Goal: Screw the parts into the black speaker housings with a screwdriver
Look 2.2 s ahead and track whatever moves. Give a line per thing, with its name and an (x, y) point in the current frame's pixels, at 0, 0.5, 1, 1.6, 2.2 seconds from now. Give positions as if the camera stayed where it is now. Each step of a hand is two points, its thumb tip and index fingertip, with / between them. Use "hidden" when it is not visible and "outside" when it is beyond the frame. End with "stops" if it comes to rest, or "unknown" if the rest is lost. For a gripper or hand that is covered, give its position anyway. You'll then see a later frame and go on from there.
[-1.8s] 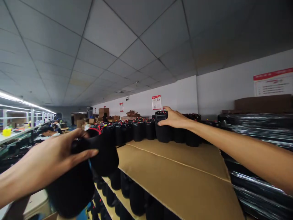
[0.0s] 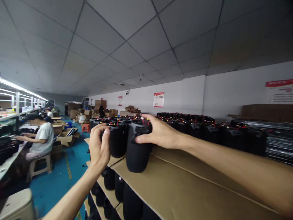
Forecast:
black cylindrical speaker housing: (138, 147) (122, 146) (123, 145) (124, 144) (126, 146)
pair of black speaker housings: (119, 141) (139, 151) (141, 144) (145, 141) (145, 141)
left hand: (106, 128)/(109, 127) (128, 156)/(113, 138) unknown
right hand: (136, 140)/(141, 115) (118, 141)/(125, 125) (140, 138)/(139, 129) (147, 127)/(147, 116) (162, 118)/(162, 104)

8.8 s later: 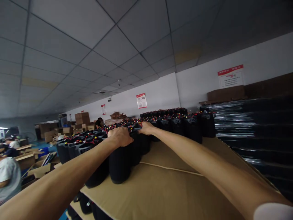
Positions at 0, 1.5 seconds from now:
left hand: (131, 138)/(126, 135) (123, 160)/(110, 140)
right hand: (137, 131)/(139, 129) (136, 160)/(139, 148)

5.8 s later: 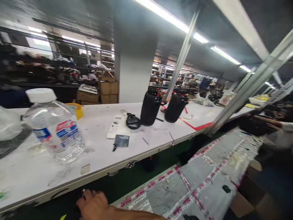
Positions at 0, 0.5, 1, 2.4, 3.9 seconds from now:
black cylindrical speaker housing: hidden (186, 183) (192, 193) stops
yellow and black utility knife: hidden (177, 182) (199, 199) outside outside
right hand: outside/(80, 207) (186, 193)/(185, 185) (200, 203)/(195, 194) outside outside

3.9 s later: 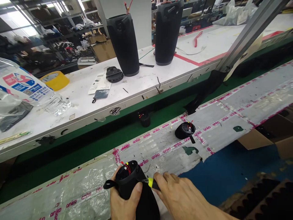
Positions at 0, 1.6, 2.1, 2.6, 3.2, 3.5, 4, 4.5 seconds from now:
black cylindrical speaker housing: (136, 193) (136, 185) (135, 193) (135, 202) (136, 200) stops
yellow and black utility knife: (152, 183) (153, 170) (155, 176) (155, 176) (156, 175) (156, 176) stops
left hand: (136, 179)/(122, 168) (116, 171)/(141, 163) unknown
right hand: (159, 186)/(157, 183) (144, 190)/(145, 171) (161, 181)/(151, 175) (163, 174)/(155, 171) (163, 175)/(156, 170) (163, 174)/(157, 169) (168, 174)/(160, 172) (172, 176)/(162, 176)

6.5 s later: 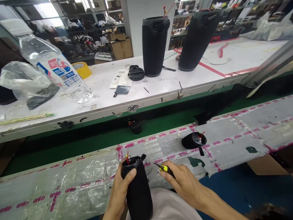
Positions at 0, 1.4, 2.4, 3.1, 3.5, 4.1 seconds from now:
black cylindrical speaker housing: (138, 189) (99, 173) stops
black cylindrical speaker housing: hidden (134, 173) (141, 192) (140, 196) stops
yellow and black utility knife: (165, 169) (146, 134) (160, 174) (159, 181) (158, 181) (156, 180)
left hand: (133, 167)/(127, 157) (127, 161)/(141, 156) (135, 183)/(140, 166) (136, 188)/(136, 166) (141, 187)/(138, 166) (136, 185)/(135, 162)
right hand: (163, 171)/(162, 173) (142, 141)/(141, 137) (161, 177)/(162, 175) (161, 181)/(162, 180) (166, 181)/(164, 183) (155, 185)/(159, 180)

